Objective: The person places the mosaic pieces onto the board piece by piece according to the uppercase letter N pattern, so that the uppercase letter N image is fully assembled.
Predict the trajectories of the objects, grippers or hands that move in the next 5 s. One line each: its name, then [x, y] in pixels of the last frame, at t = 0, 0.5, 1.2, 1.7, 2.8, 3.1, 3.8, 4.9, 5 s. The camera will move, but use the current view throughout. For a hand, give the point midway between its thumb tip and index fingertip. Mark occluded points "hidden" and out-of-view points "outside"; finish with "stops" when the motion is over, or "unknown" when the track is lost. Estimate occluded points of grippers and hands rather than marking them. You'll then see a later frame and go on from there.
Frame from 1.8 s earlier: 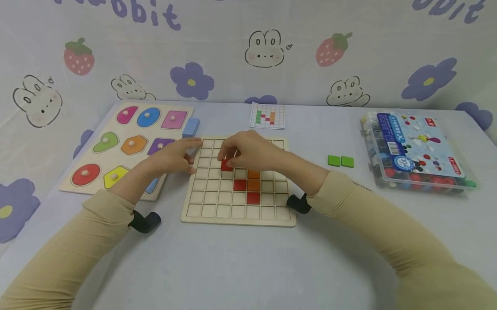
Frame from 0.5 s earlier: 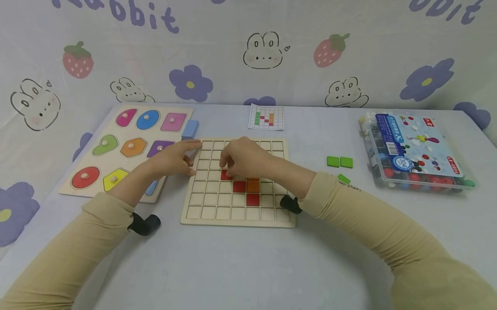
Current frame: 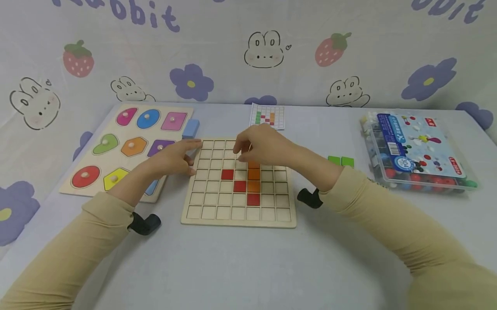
green square mosaic tile: [335, 160] [335, 160] [335, 160] [334, 161] [298, 159] [281, 162] [235, 151] [215, 163] [215, 163]
right hand: [243, 157] [285, 141] [324, 153] [328, 162] [298, 159] [282, 162] [237, 153] [224, 157] [223, 158]

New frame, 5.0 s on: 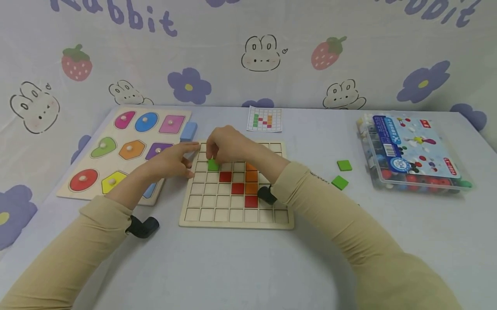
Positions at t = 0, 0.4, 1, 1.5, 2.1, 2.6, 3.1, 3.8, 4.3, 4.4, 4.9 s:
green square mosaic tile: [344, 165] [344, 165] [344, 165] [344, 165] [344, 165] [343, 165] [339, 161] [321, 161] [287, 159] [280, 162] [243, 165]
right hand: [221, 160] [221, 162] [236, 148] [285, 135] [328, 154] [336, 165] [333, 163] [315, 159] [286, 159] [278, 161] [246, 164]

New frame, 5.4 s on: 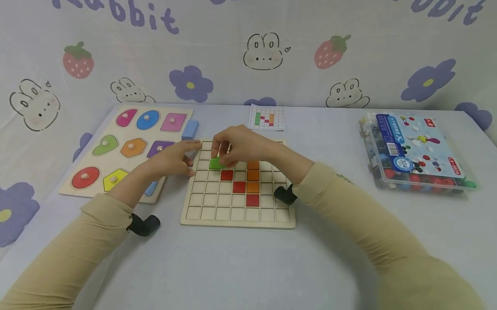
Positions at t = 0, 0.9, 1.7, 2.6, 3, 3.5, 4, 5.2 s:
green square mosaic tile: [220, 163] [213, 175] stops
green square mosaic tile: [342, 181] [342, 181] [342, 181] [342, 181] [342, 181] [341, 180] [336, 179] [247, 171]
right hand: [226, 162] [219, 171] [231, 158] [311, 157] [323, 170] [333, 181] [329, 179] [249, 171]

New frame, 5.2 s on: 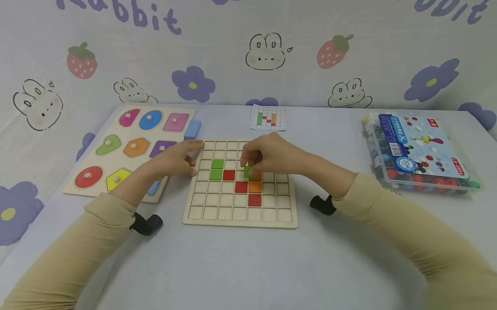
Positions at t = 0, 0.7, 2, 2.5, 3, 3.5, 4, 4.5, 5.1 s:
green square mosaic tile: [248, 171] [215, 178] [214, 186] stops
green square mosaic tile: [359, 210] [359, 210] [359, 210] [359, 210] [359, 210] [359, 210] [357, 210] [353, 211] [344, 210]
right hand: [251, 171] [222, 173] [226, 174] [285, 175] [332, 192] [346, 206] [348, 208] [347, 210] [337, 208]

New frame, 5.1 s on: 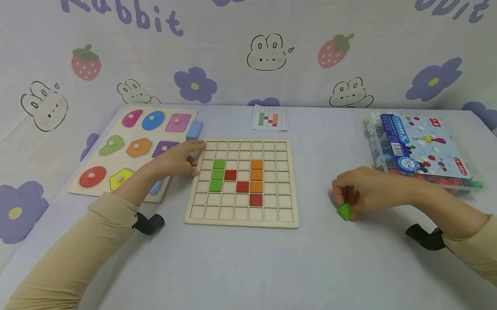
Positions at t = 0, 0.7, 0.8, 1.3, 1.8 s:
green square mosaic tile: [346, 210] [269, 191] [259, 192] [222, 186] [214, 193]
right hand: [338, 208] [268, 189] [261, 188] [229, 181] [221, 185]

